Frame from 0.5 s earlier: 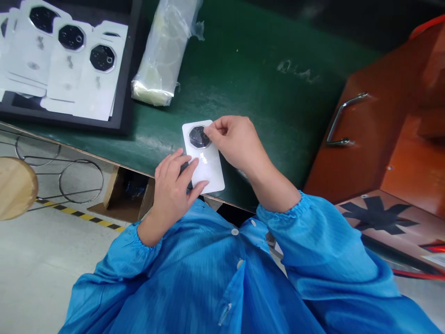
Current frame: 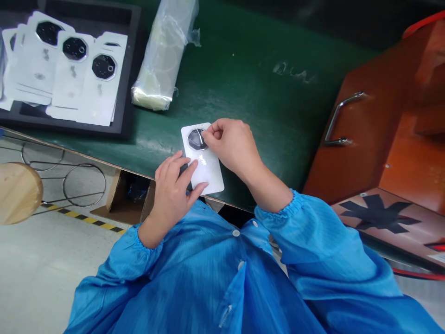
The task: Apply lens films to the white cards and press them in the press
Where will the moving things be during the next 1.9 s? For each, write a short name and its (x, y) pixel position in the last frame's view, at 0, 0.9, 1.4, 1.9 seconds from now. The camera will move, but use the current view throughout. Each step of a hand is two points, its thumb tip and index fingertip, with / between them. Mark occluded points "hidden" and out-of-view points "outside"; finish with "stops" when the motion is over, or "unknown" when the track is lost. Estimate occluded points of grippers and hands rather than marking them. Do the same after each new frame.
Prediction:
white card with round black lens: (202, 159) (258, 181) outside outside
left hand: (241, 180)/(234, 161) (309, 169)/(321, 160) unknown
right hand: (241, 134)/(245, 139) (295, 233)/(285, 215) outside outside

